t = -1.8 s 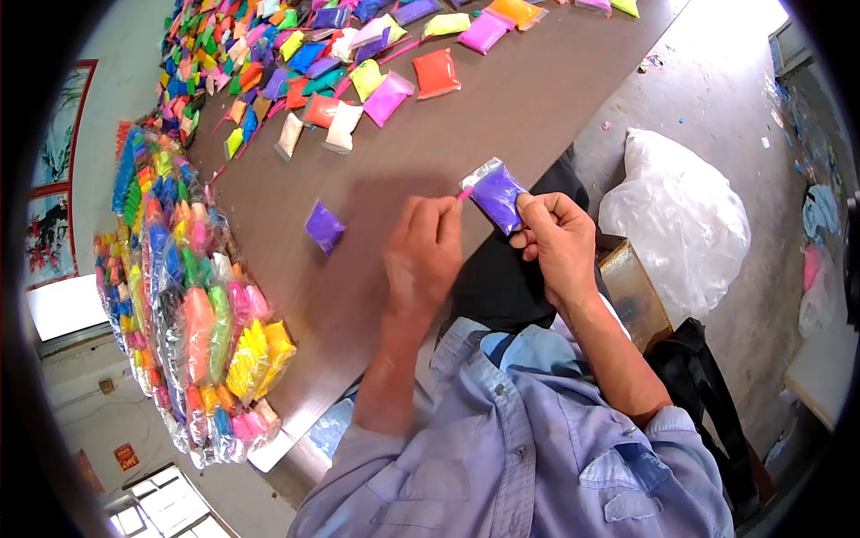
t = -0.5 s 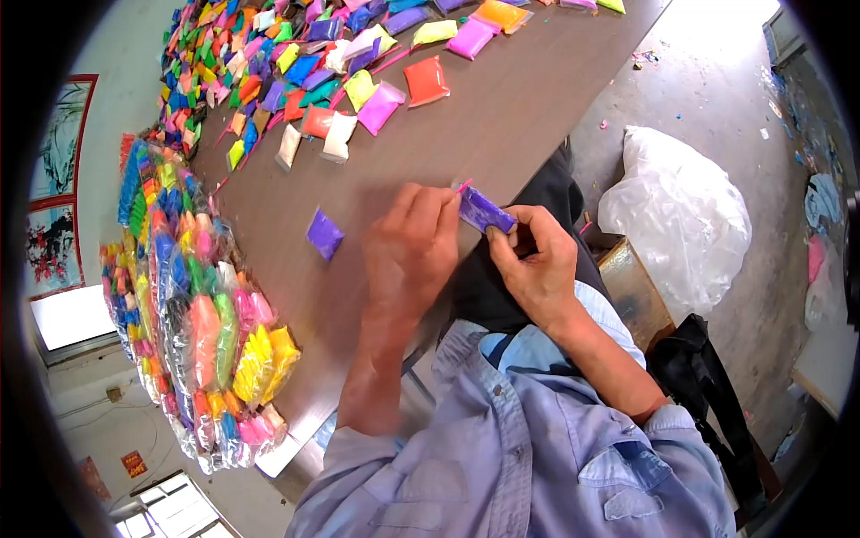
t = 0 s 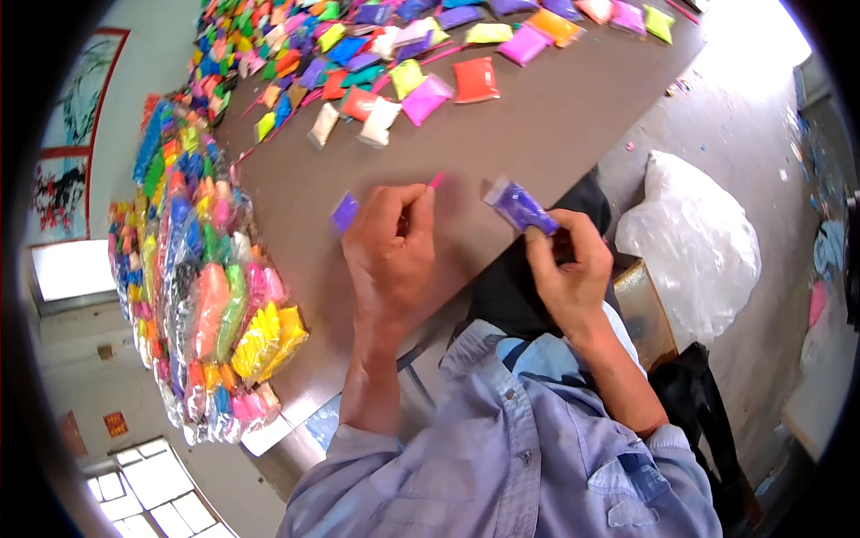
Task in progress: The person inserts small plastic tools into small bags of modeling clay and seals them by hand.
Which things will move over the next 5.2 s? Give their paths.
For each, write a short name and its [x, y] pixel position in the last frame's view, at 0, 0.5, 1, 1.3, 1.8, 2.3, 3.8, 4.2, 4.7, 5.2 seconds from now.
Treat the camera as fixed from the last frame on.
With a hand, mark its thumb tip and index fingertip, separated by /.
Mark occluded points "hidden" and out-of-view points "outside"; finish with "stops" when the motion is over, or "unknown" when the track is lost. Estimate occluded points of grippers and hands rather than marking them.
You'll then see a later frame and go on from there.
small bag of purple clay: [520, 206] [412, 182] [373, 187] [372, 191] stops
thin pink plastic tool: [434, 183] [299, 212] [306, 188] [306, 188] [307, 187] [310, 188] [308, 189] [304, 192] [321, 227] [319, 252]
small bag of purple clay: hidden [373, 14] [373, 14] [373, 14] [373, 14] [373, 14] [417, 85] [474, 148] [476, 153] [476, 166]
left hand: [429, 196]/[422, 196] [295, 218]/[295, 221] [302, 195]/[303, 199] [301, 194]/[302, 199] [302, 195]/[303, 197] [304, 196]/[305, 197] [302, 195]/[305, 198] [297, 198]/[298, 200] [315, 233]/[311, 234] [453, 164]/[475, 188]
right hand: [532, 230]/[542, 222] [424, 206]/[418, 196] [381, 207]/[367, 198] [379, 216]/[362, 207] [379, 210]/[362, 204] [352, 144]/[338, 137] [400, 97]/[417, 71] [464, 148]/[471, 121] [471, 155]/[467, 140] [487, 187]/[477, 160]

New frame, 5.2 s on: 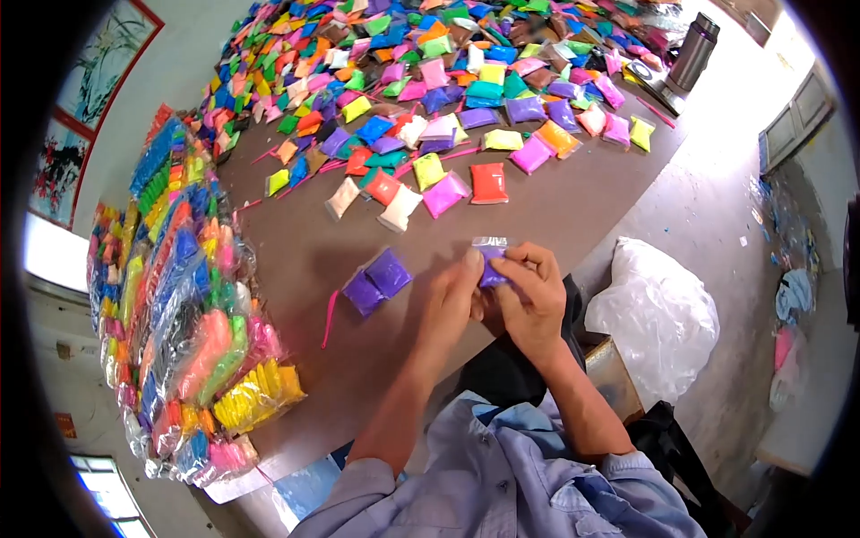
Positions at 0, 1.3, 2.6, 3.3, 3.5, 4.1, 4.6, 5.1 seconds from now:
small bag of purple clay: [490, 262] [529, 226] [531, 220] [531, 229] [529, 238] [530, 229] [526, 218] [527, 211]
left hand: [473, 259]/[487, 280] [524, 204]/[520, 217] [538, 228]/[526, 235] [534, 224]/[522, 232] [529, 216]/[518, 229] [531, 223]/[518, 237] [523, 216]/[514, 227] [531, 219]/[520, 227]
right hand: [499, 280]/[497, 259] [547, 204]/[541, 212] [553, 205]/[546, 225] [547, 211]/[540, 227] [542, 215]/[535, 225] [548, 212]/[539, 229] [541, 213]/[536, 226] [543, 209]/[535, 220]

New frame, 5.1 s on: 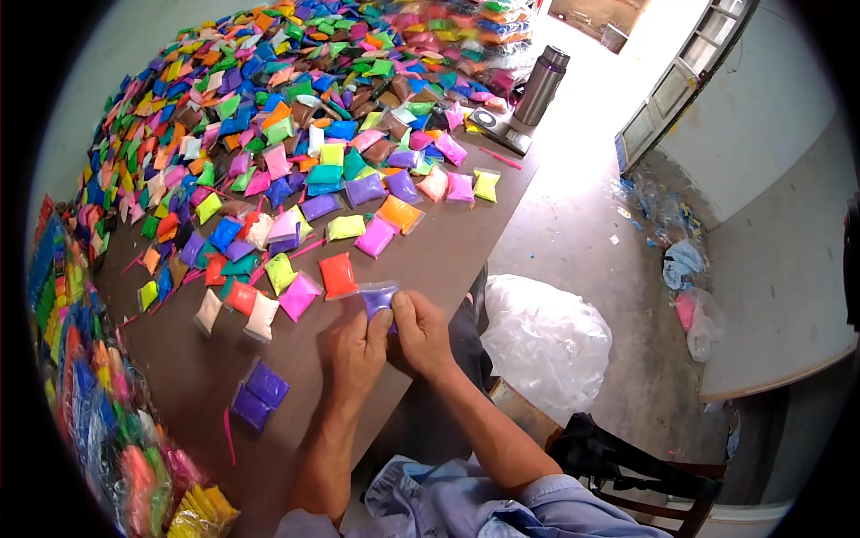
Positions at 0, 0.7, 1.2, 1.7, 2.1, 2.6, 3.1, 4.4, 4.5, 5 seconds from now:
small bag of purple clay: [379, 301] [394, 296] [388, 303] [379, 314] [379, 318] [385, 315] [380, 308] [394, 294] [399, 291] [389, 295]
right hand: [393, 297]/[389, 306] [401, 296]/[396, 297] [399, 295]/[393, 295] [392, 299]/[390, 303] [390, 303]/[388, 307] [396, 300]/[394, 302] [390, 299]/[391, 301] [398, 297]/[396, 291] stops

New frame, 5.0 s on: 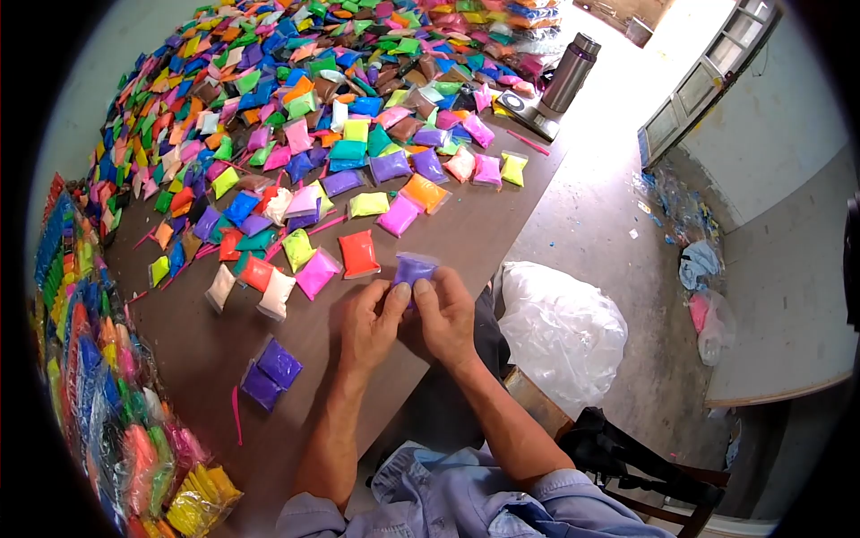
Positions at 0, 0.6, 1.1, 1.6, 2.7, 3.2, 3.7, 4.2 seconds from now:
small bag of purple clay: [413, 276] [410, 286] [405, 294] [401, 296] [401, 296] [402, 288] [398, 288] [397, 299]
right hand: [421, 281]/[418, 271] [420, 281]/[414, 279] [417, 282]/[413, 282] [414, 280]/[414, 282] [413, 282]/[410, 285] [415, 277]/[412, 280] [415, 276]/[411, 279] [410, 285]/[406, 286]

